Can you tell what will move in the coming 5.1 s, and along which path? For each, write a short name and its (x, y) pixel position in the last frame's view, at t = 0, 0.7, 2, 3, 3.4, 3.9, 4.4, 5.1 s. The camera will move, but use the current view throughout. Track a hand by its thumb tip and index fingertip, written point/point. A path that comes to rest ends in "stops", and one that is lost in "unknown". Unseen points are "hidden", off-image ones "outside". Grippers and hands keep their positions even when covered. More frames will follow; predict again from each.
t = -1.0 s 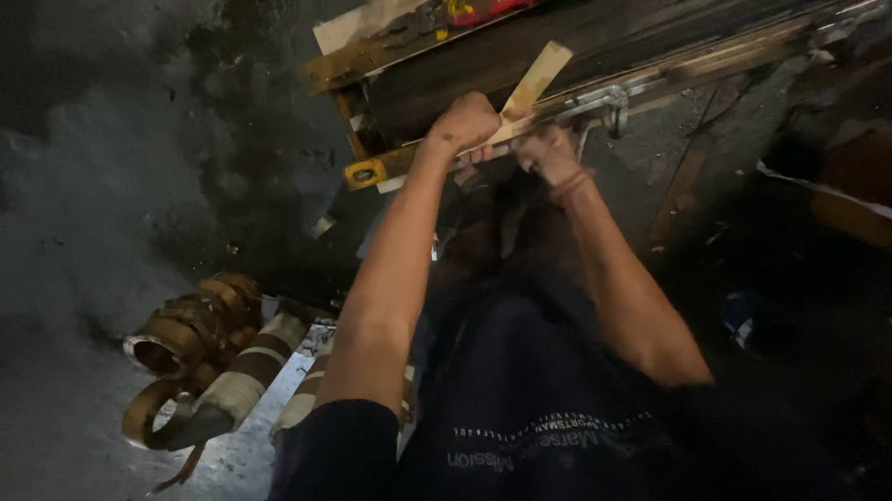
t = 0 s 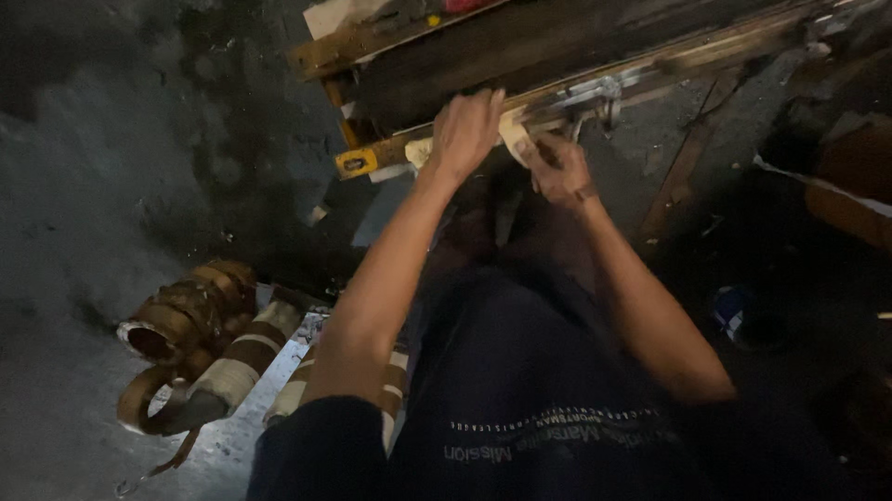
narrow tan paper tape strip: (516, 138) (513, 119) (524, 126) (521, 117) (525, 120) (528, 114) (520, 111) (508, 105)
left hand: (497, 93)/(493, 100) (507, 106)/(498, 131) (527, 113)/(522, 116) (522, 123)/(523, 100) (523, 115)/(520, 111) (519, 102)/(518, 94) (494, 110)/(491, 118) (514, 165)/(506, 159)
right hand: (518, 139)/(518, 144) (521, 123)/(522, 114) (566, 74)/outside (539, 116)/(534, 125) (542, 115)/(539, 119) (598, 164)/(608, 178) (744, 188)/(760, 188) outside

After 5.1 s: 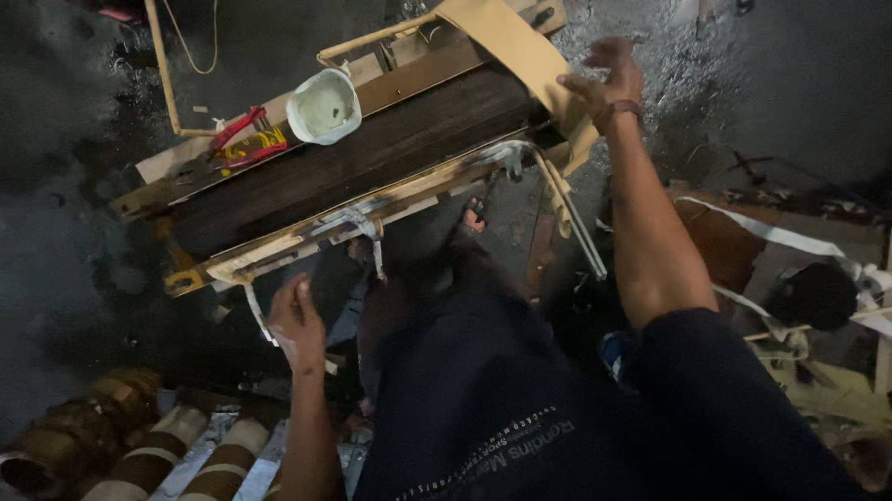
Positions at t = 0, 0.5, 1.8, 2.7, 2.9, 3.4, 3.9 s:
wide tan paper strip: (574, 142) (579, 124) (495, 325) (394, 308) (356, 350) (362, 327) (437, 409)
left hand: (301, 280)/(302, 274) (339, 294)/(339, 286) (466, 343)/(470, 326) (339, 327)/(381, 305) (363, 308)/(343, 265) (237, 268)/(223, 253) (300, 290)/(301, 268)
right hand: (564, 81)/(594, 52) (580, 72)/(591, 48) (489, 323)/(481, 297) (378, 420)/(368, 375) (374, 399)/(366, 365) (473, 385)/(466, 368) (473, 439)/(479, 413)

